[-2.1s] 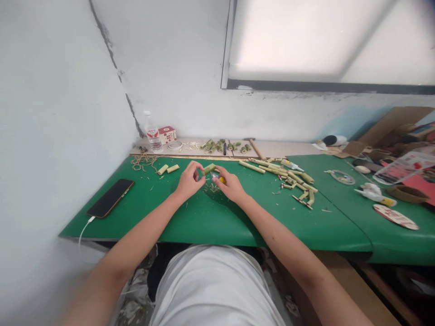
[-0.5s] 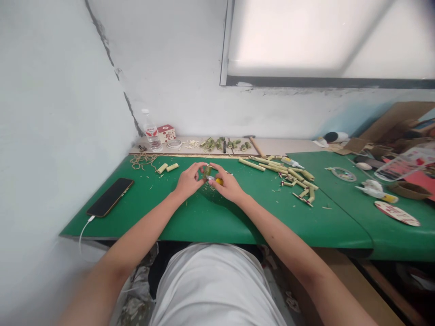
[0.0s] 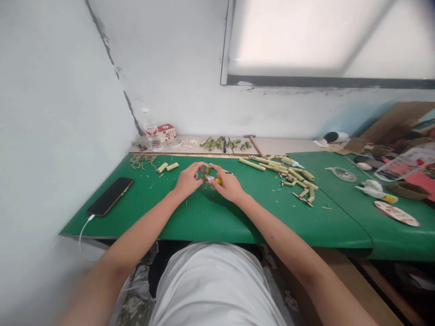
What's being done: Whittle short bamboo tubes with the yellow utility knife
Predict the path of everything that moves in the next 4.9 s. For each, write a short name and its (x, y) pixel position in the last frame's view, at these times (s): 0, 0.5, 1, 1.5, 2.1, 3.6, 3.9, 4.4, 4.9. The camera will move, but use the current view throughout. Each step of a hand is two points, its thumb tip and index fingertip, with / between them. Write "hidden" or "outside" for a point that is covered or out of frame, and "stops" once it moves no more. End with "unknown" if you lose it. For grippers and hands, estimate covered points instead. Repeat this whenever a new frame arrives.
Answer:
left hand: (203, 179)/(206, 167) (208, 183)/(209, 171) (205, 183)/(206, 170) (205, 184)/(207, 171) (210, 188)/(208, 175) stops
right hand: (209, 180)/(209, 165) (212, 178)/(210, 169) (209, 183)/(208, 167) (209, 183)/(209, 169) (211, 181)/(210, 174) (210, 183)/(208, 171) stops

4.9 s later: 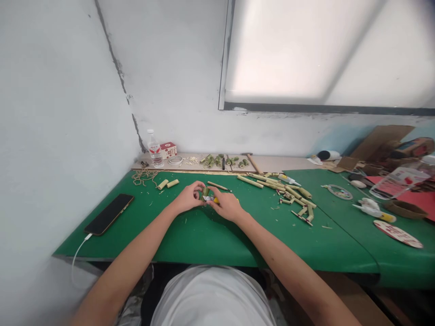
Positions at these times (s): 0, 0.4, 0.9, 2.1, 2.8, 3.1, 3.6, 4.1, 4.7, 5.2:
short green bamboo tube: (205, 192) (204, 199) (204, 196) (203, 195) (204, 194) (204, 193) (203, 192) (205, 194) (204, 196) (206, 201)
yellow utility knife: (215, 200) (217, 197) (216, 199) (216, 199) (216, 200) (215, 200) (215, 198) (221, 193) (216, 199) (217, 200)
right hand: (207, 201)/(207, 188) (210, 198)/(208, 192) (209, 202)/(208, 191) (209, 200)/(208, 190) (209, 202)/(209, 200) (209, 202)/(212, 204) (208, 199)/(212, 201) (216, 192)/(218, 196) (210, 199)/(210, 198) (213, 200)/(211, 200)

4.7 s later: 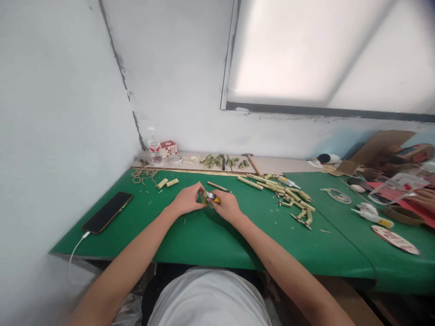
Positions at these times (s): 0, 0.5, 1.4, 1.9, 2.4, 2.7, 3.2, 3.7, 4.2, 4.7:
short green bamboo tube: (204, 197) (206, 201) (210, 205) (210, 205) (207, 166) (199, 133) (200, 141) (207, 146) (205, 139) (205, 144)
yellow utility knife: (216, 199) (217, 201) (230, 192) (235, 193) (241, 187) (244, 149) (234, 146) (233, 149) (225, 146) (221, 148)
left hand: (206, 206)/(202, 195) (207, 208)/(205, 198) (207, 210)/(208, 201) (209, 213)/(211, 200) (211, 171)/(204, 161) (207, 135)/(199, 131) (207, 140)/(203, 141) (210, 140)/(210, 149) (211, 136)/(208, 143) (209, 148)/(212, 142)
right hand: (210, 199)/(209, 198) (213, 201)/(210, 200) (227, 189)/(223, 188) (228, 189)/(224, 191) (234, 181)/(231, 184) (233, 144)/(232, 150) (223, 142)/(225, 152) (224, 146)/(221, 153) (215, 142)/(219, 155) (213, 144)/(215, 157)

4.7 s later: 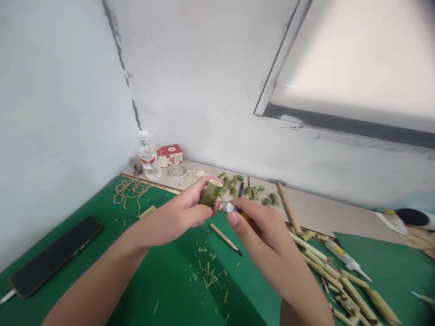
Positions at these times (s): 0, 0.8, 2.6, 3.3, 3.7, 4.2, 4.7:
yellow utility knife: (242, 216) (238, 219) (224, 215) (230, 209) (228, 215) (227, 213) (227, 210)
left hand: (216, 207)/(226, 191) (230, 224)/(216, 217) (216, 216)/(190, 216) (219, 209)/(196, 217) (219, 213)/(194, 214) (221, 210)/(194, 216) (222, 204)/(196, 214)
right hand: (224, 209)/(224, 226) (218, 213)/(225, 228) (210, 210)/(222, 228) (217, 202)/(227, 220) (212, 207)/(228, 228) (213, 207)/(230, 227) (214, 203)/(228, 221)

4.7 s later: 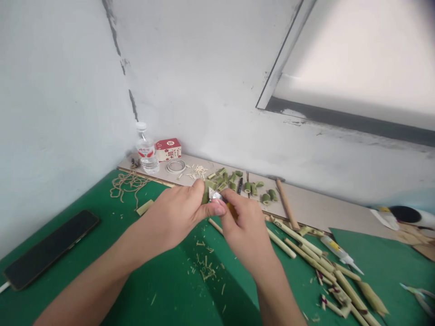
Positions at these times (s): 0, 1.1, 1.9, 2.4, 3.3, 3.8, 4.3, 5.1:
left hand: (223, 199)/(195, 208) (220, 210)/(194, 209) (217, 206)/(192, 209) (221, 199)/(195, 207) (223, 212)/(196, 209) (222, 211)/(197, 210) (223, 204)/(193, 205) (220, 205)/(190, 206)
right hand: (214, 197)/(228, 216) (209, 204)/(226, 222) (210, 203)/(225, 219) (214, 196)/(227, 214) (209, 205)/(226, 224) (215, 207)/(226, 222) (212, 199)/(228, 216) (211, 200)/(225, 217)

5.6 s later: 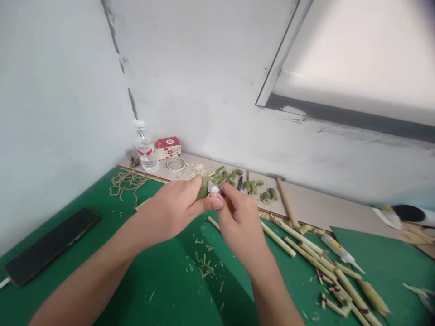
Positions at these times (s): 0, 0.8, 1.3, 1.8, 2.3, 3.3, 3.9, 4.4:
short green bamboo tube: (203, 187) (204, 186) (204, 185) (203, 186) (206, 186) (204, 185) (205, 183) (195, 178)
yellow utility knife: (226, 201) (223, 202) (223, 202) (227, 204) (228, 200) (225, 199) (225, 193) (234, 190)
left hand: (220, 196)/(191, 202) (220, 203)/(195, 201) (220, 204)/(204, 198) (220, 201)/(194, 201) (225, 199)/(200, 200) (219, 194)/(193, 199) (217, 191)/(192, 196) (210, 177)/(185, 190)
right hand: (211, 192)/(225, 210) (209, 197)/(224, 216) (208, 196)/(219, 214) (211, 195)/(222, 215) (213, 193)/(225, 211) (212, 192)/(222, 209) (215, 184)/(219, 199) (222, 179)/(230, 200)

